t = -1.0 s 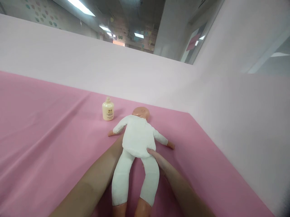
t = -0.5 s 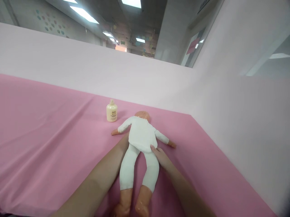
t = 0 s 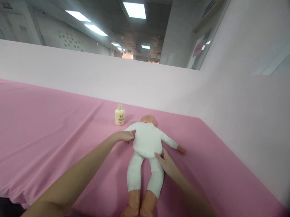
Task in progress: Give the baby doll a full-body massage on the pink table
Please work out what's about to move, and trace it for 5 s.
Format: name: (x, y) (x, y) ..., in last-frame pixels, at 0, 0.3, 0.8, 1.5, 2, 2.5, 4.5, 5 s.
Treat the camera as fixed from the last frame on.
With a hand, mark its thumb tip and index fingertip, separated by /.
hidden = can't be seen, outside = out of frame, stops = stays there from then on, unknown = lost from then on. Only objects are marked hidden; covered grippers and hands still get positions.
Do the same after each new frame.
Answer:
left hand: (138, 135)/(134, 137) (127, 107)/(125, 101) (149, 140)/(150, 133) (150, 149)/(154, 141) (146, 141)/(150, 133) (143, 132)/(142, 126) unknown
right hand: (153, 159)/(152, 145) (157, 153)/(161, 140) (148, 160)/(146, 146) (144, 139)/(139, 135) (147, 136)/(148, 129) (142, 147)/(143, 136) unknown

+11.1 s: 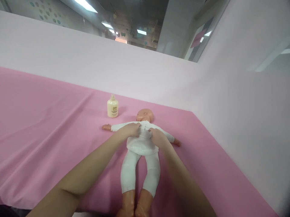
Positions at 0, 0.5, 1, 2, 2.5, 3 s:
left hand: (139, 136)/(140, 126) (139, 131)/(140, 129) (138, 127)/(138, 129) (139, 131)/(131, 136) unknown

